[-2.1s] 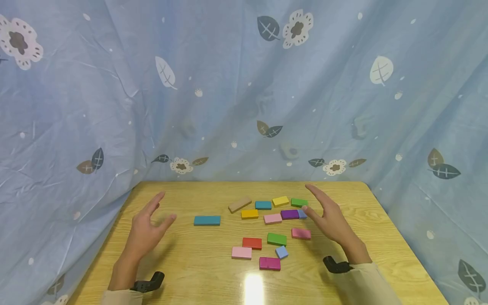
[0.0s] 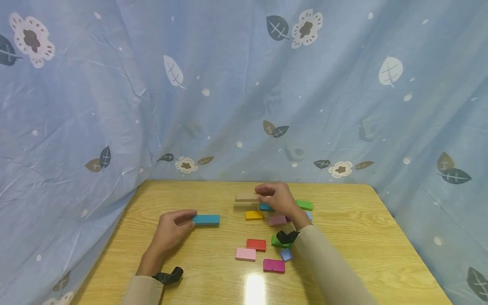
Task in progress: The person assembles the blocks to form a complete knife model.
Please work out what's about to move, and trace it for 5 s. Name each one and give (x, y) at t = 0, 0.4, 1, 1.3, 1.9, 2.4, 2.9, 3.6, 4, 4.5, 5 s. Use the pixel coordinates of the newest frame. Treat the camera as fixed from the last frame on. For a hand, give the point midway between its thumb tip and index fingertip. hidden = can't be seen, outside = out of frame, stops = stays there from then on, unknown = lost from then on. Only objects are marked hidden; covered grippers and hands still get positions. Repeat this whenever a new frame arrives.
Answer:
long tan wooden block: (247, 197) (243, 213) (241, 227) (239, 227) (233, 227) stops
right hand: (256, 196) (253, 214) (250, 228) (248, 228) (243, 228) (243, 229) (242, 227) (266, 216) (263, 215) (258, 215) (264, 217)

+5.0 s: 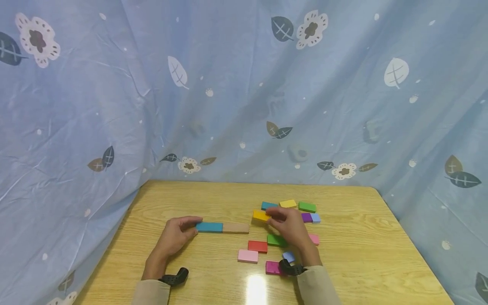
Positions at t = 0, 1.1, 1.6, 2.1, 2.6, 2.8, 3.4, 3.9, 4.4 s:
orange-yellow block: (261, 216) (259, 228) stops
right hand: (267, 219) (265, 229) (263, 230) (262, 230) (282, 221) (285, 222) (294, 224) stops

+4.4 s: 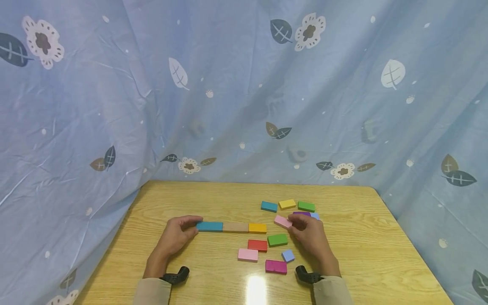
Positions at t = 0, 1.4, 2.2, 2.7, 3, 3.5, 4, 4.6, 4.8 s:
light pink block: (283, 222) (275, 228) stops
green block: (278, 240) (278, 240) (278, 240) (278, 240) (278, 240) (277, 242) (277, 242) (286, 242) (295, 240)
right hand: (290, 224) (282, 230) (281, 230) (294, 231) (291, 237) (283, 243) (283, 243) (293, 241) (302, 238)

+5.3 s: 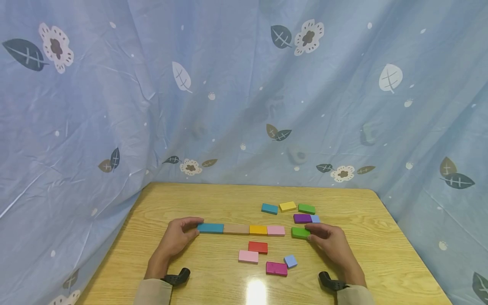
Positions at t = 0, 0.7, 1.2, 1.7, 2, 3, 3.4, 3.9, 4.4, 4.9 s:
right hand: (308, 233) (300, 230) (299, 231) (299, 231) (301, 231) (273, 244) (265, 248) stops

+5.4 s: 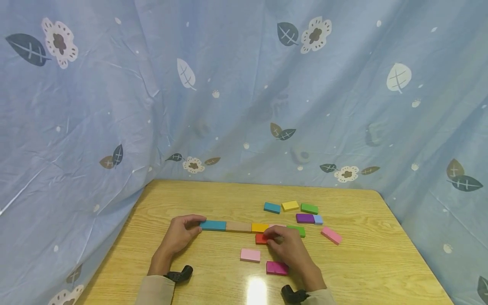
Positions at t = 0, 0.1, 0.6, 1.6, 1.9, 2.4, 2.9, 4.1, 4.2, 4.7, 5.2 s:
light pink block: (250, 255) (250, 255) (250, 255) (250, 255) (250, 255) (250, 255) (244, 245) (246, 236) stops
right hand: (266, 241) (266, 241) (266, 240) (277, 245) (267, 254) (257, 259) (250, 247) (249, 239) (249, 238) (268, 230) (322, 233)

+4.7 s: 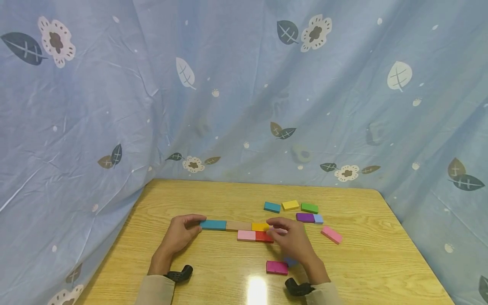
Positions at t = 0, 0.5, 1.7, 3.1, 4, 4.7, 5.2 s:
deep pink block: (332, 235) hidden (332, 235) (257, 246) (246, 251) (245, 246) (245, 245)
right hand: (269, 230) (322, 233) (341, 237) (264, 248) (245, 256) (244, 248) (248, 247)

